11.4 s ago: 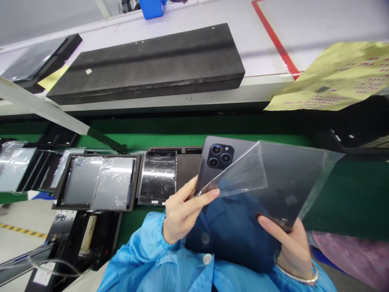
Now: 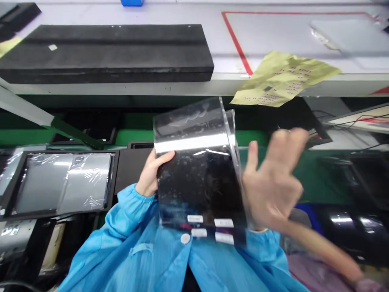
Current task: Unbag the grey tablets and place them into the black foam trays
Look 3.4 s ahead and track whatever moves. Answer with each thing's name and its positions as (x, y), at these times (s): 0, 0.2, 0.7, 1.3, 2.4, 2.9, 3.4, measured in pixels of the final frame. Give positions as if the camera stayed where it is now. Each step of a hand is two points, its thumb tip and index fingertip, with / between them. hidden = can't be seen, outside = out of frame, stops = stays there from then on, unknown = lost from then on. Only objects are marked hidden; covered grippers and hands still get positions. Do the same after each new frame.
grey tablet in clear film: (196, 166) (187, 149) (190, 156) (190, 165) (194, 158) (197, 163) (197, 170)
grey tablet in clear film: (234, 174) (244, 142) (248, 157) (251, 166) (263, 148) (263, 166) (263, 169)
left hand: (179, 153)/(174, 144) (169, 152)/(156, 134) (163, 153)/(153, 139) (165, 157)/(156, 139) (168, 167)/(158, 138) (170, 164)/(160, 138) (164, 162)/(159, 139)

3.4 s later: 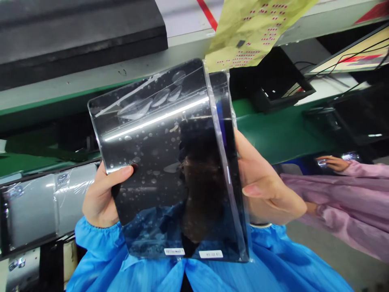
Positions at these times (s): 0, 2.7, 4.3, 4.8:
grey tablet in clear film: (170, 166) (219, 150) hidden (209, 169)
grey tablet in clear film: (230, 154) (252, 143) stops
grey tablet in clear film: hidden (136, 166) (143, 175) (142, 170)
grey tablet in clear film: hidden (178, 160) (176, 154) (177, 151)
left hand: (134, 167)/(126, 140) (168, 139)/(168, 133) (164, 190)/(164, 188) (156, 163)/(142, 151)
right hand: (246, 193)/(206, 121) (212, 136)/(211, 135) (192, 149)/(193, 145) (162, 159)/(166, 140)

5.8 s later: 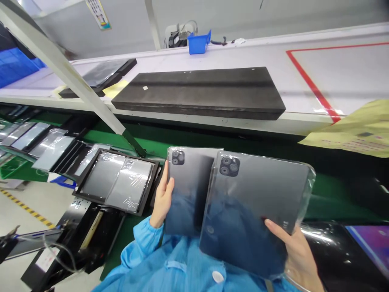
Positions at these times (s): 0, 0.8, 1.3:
grey tablet in clear film: (190, 192) (179, 184) (186, 189)
grey tablet in clear film: (255, 213) (245, 195) (228, 195)
left hand: (171, 177)/(165, 161) (169, 169)/(167, 160) (164, 193)/(160, 187)
right hand: (262, 217)/(263, 207) (248, 184)/(251, 184) unknown

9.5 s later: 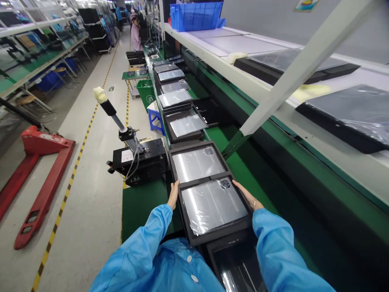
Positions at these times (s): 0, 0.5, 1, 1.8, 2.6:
grey tablet in clear film: (197, 164) (195, 154) stops
grey tablet in clear film: (213, 205) (204, 191) (206, 188) (210, 188) (210, 188)
black foam tray: (204, 182) (200, 171) (200, 171) stops
black foam tray with two screen-up tablets: (237, 264) (237, 264) (237, 264) outside outside
right hand: (231, 181)/(227, 187) (224, 170)/(221, 174) (241, 181)/(239, 180) outside outside

